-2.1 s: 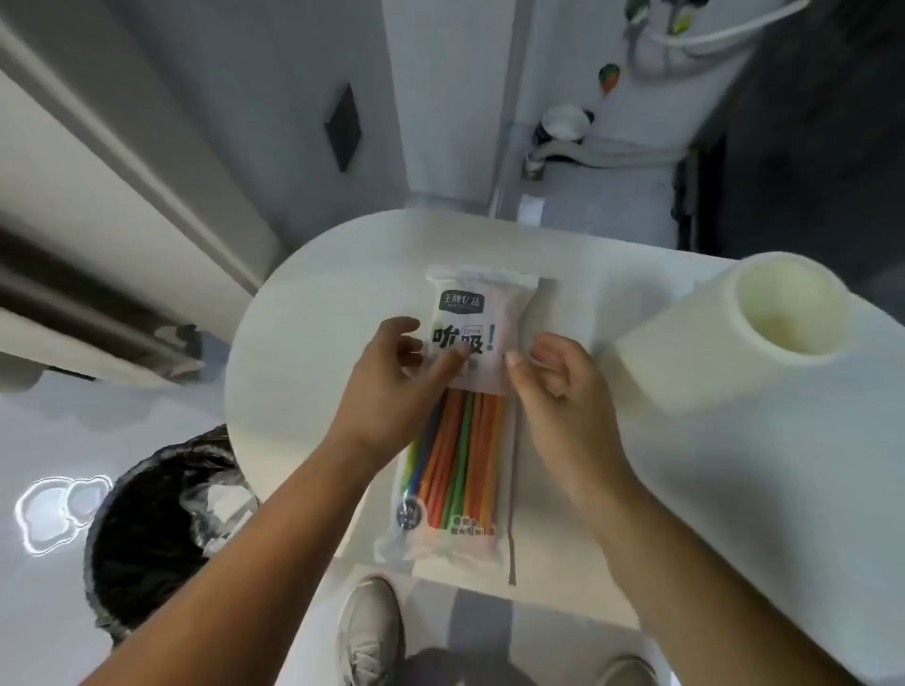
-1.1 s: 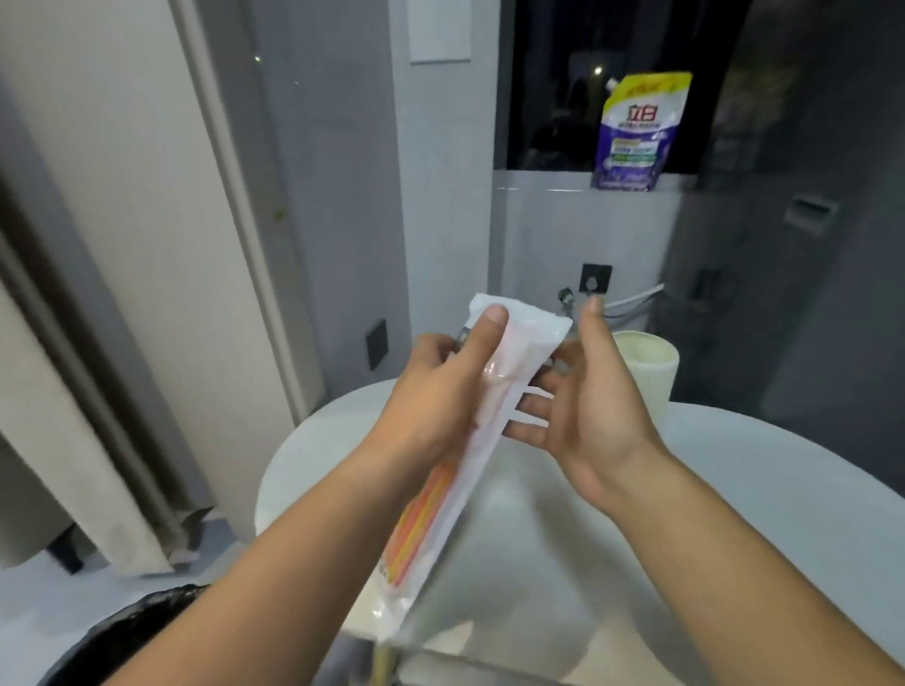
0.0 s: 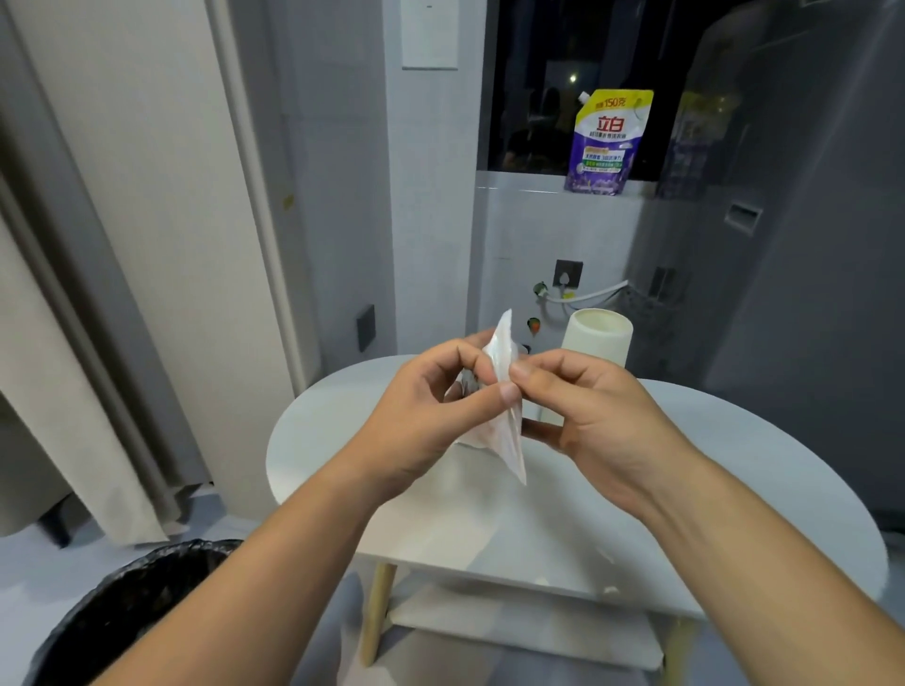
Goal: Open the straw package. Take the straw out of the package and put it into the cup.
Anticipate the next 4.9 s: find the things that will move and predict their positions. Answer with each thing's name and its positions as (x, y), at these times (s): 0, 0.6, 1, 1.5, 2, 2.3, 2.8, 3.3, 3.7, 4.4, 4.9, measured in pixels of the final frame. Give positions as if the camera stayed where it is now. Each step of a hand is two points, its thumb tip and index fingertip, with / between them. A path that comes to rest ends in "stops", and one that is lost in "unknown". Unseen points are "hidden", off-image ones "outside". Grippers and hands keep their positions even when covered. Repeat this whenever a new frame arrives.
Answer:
plastic straw package: (495, 403) (496, 413) (488, 403) (497, 397) (484, 368) (443, 373) (434, 359) (457, 310) (450, 319) (436, 350) (401, 363)
left hand: (514, 392)/(494, 391) (508, 389)/(508, 402) (485, 373)/(488, 385) (501, 381)/(498, 387) (479, 351)/(463, 392) (406, 328)/(483, 343) (434, 311)/(467, 323) (504, 309)/(467, 298) (486, 308)/(457, 303) (500, 347)/(508, 340) (472, 347)/(473, 338)
right hand: (515, 370)/(504, 382) (512, 380)/(489, 393) (524, 369)/(508, 389) (527, 366)/(530, 378) (571, 339)/(576, 353) (548, 357)/(555, 369) (582, 376)/(542, 378) (588, 410)/(539, 404) (566, 405)/(535, 411) (588, 366)/(581, 400) (585, 352)/(594, 390)

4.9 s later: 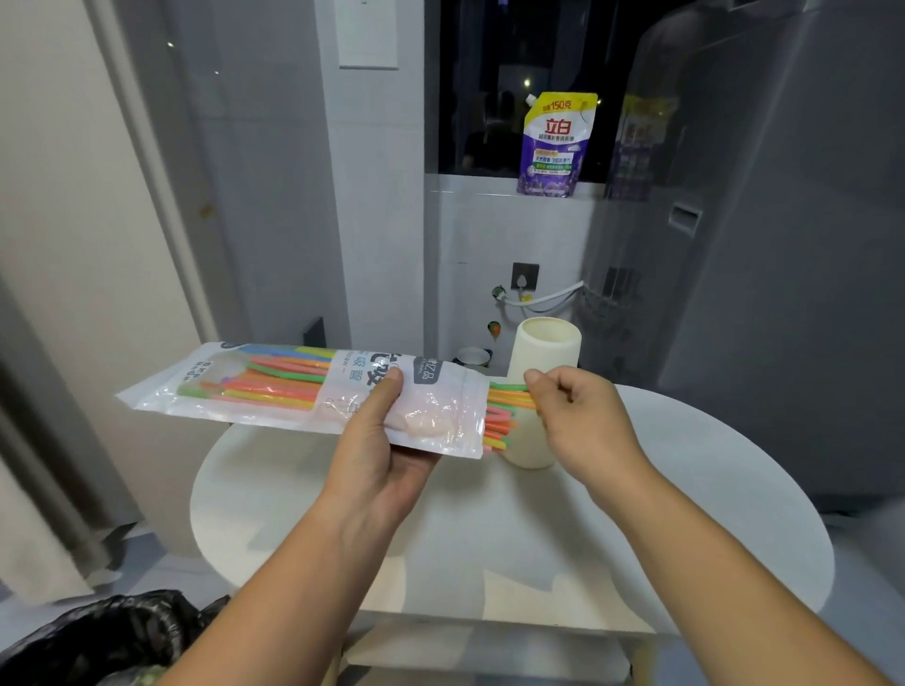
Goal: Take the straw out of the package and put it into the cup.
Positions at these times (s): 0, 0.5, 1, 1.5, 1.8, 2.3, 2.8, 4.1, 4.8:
plastic straw package: (322, 395) (325, 398) (315, 411) (307, 410) (338, 408) (363, 409) (363, 406) (329, 400) (337, 405)
bunch of orange straws with one green: (515, 395) (546, 378) (563, 346) (680, 287) (701, 285) (646, 278) (590, 277) (588, 308) (588, 308)
bunch of green straws with one yellow: hidden hidden hidden hidden hidden hidden hidden (539, 377) (573, 373)
left hand: (409, 369)/(412, 357) (408, 364)/(411, 353) (391, 367)/(397, 360) (380, 364)/(382, 359) (414, 373)/(413, 366) (440, 379)/(432, 371) (438, 377)/(432, 368) (412, 364)/(409, 357) (418, 370)/(419, 364)
right hand: (531, 367)/(540, 408) (530, 355)/(533, 375) (580, 312)/(554, 336) (749, 244)/(717, 273) (754, 239)/(716, 269) (663, 233)/(640, 272) (576, 244)/(580, 280) (584, 336)/(591, 382) (554, 350)/(545, 379)

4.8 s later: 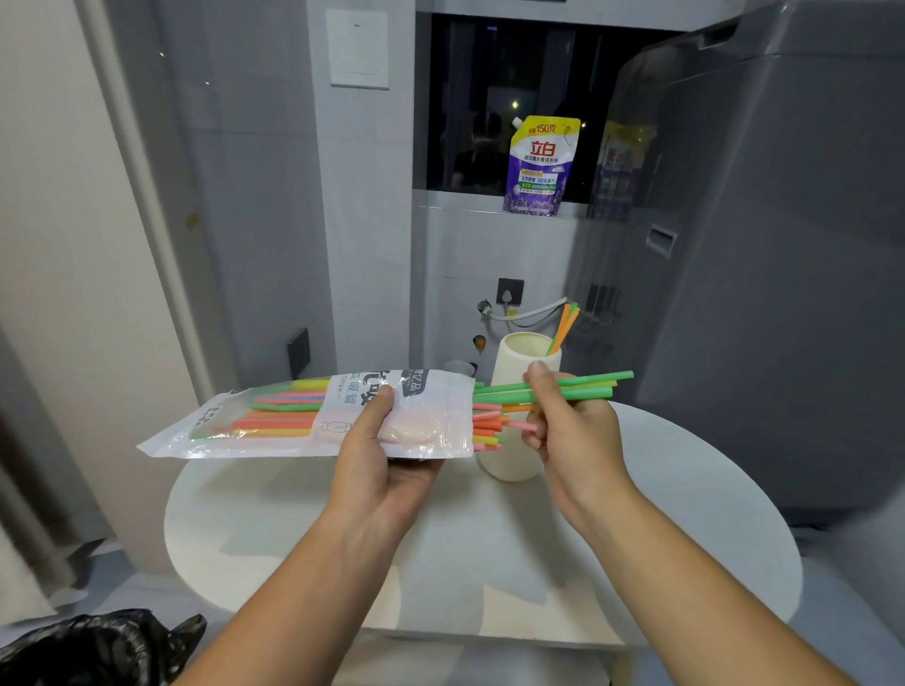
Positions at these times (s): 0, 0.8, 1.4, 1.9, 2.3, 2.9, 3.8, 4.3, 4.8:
plastic straw package: (320, 417) (311, 423) (333, 422) (329, 417) (322, 414) (308, 412) (302, 420) (317, 422) (319, 421)
bunch of green straws with one yellow: (552, 388) (650, 322) (625, 286) (523, 325) stops
bunch of orange straws with one pink: hidden hidden hidden hidden (497, 402) (507, 386) (560, 348) (652, 289) (607, 290)
left hand: (402, 383)/(403, 377) (389, 387)/(390, 381) (409, 392)/(407, 384) (404, 387)/(403, 380) (400, 381)/(399, 374) (386, 379)/(383, 369) (377, 382)/(380, 375) (395, 390)/(390, 384) (397, 390)/(392, 383)
right hand: (534, 365)/(525, 393) (678, 283)/(663, 305) (627, 249)/(622, 282) (535, 281)/(569, 285) (515, 360)/(518, 408) (555, 361)/(548, 386) (577, 317)/(564, 337) (681, 246)/(669, 271) (597, 254)/(601, 289)

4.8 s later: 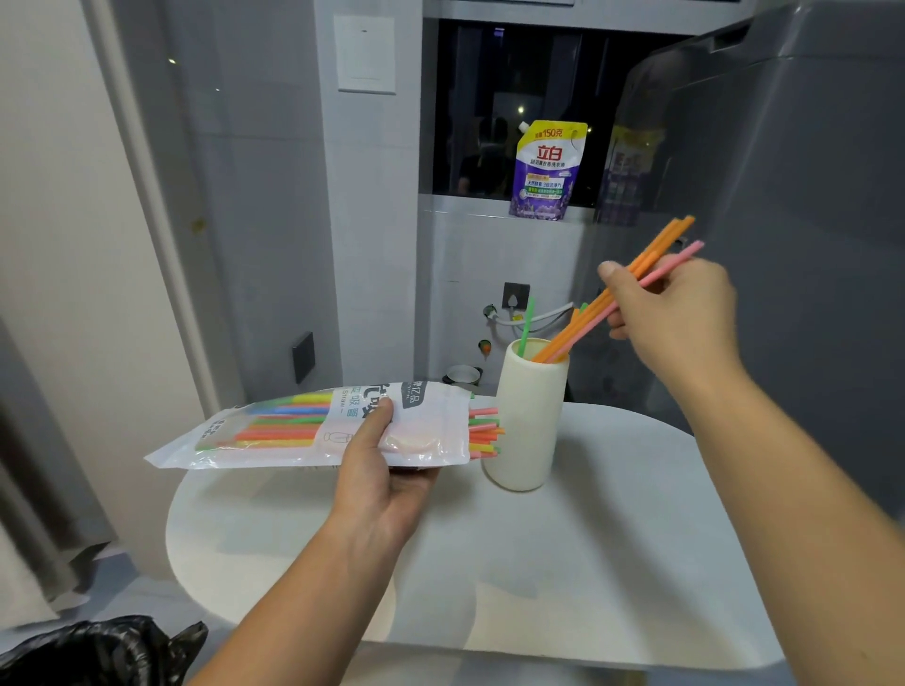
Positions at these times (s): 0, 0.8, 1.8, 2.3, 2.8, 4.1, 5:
bunch of orange straws with one pink: (618, 296) (532, 329) (532, 329) (532, 329) (532, 329) (532, 329) hidden
bunch of pink, green and orange straws: hidden (491, 416) (524, 407) (541, 392) (545, 385) (634, 278) (565, 333)
right hand: (607, 258)/(611, 295) (501, 381)/(506, 424) (520, 387)/(530, 414) (527, 373)/(518, 378) (533, 373)/(520, 381) (626, 246)/(631, 271) (526, 371)/(507, 419)

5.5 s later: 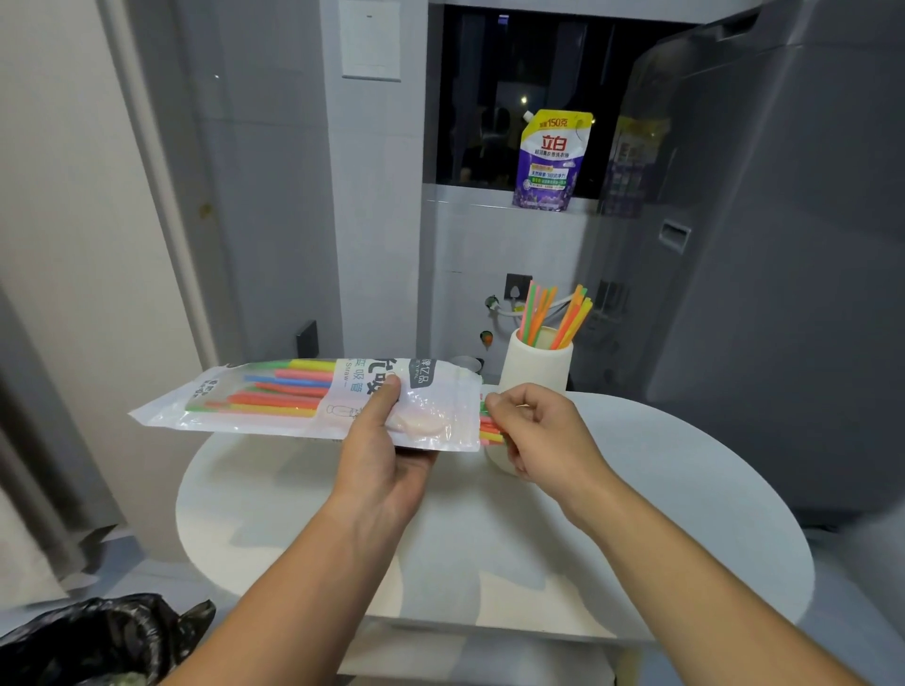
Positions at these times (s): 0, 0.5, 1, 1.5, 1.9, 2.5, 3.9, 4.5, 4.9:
bunch of green, red and pink straws: (492, 417) (508, 397) (521, 397) (548, 399) (562, 373) (635, 331) (534, 314) stops
right hand: (491, 393)/(492, 422) (545, 378)/(543, 402) (518, 382)/(528, 401) (514, 381)/(511, 390) (548, 354)/(532, 374) (657, 296)/(639, 318) (582, 284)/(590, 325) (490, 406)/(492, 419) (478, 414)/(485, 423)

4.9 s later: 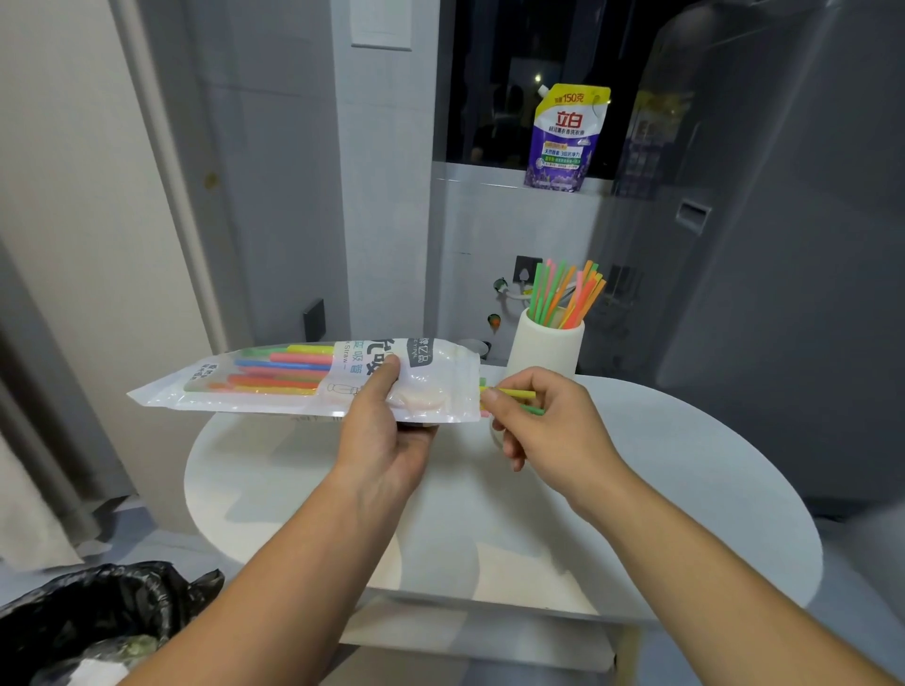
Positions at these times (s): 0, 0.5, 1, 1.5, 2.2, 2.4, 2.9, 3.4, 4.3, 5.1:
bunch of yellow and green straws: (512, 399) (524, 384) (534, 379) (527, 391) (546, 372) (555, 365) (625, 281) (666, 235) (572, 287) (567, 295)
right hand: (486, 392)/(492, 401) (534, 374)/(530, 387) (567, 346)/(567, 350) (519, 375)/(526, 395) (514, 362)/(516, 359) (540, 351)/(532, 357) (664, 235)/(654, 260) (684, 185)/(684, 213) (553, 262)/(585, 253) (497, 371)/(490, 390)

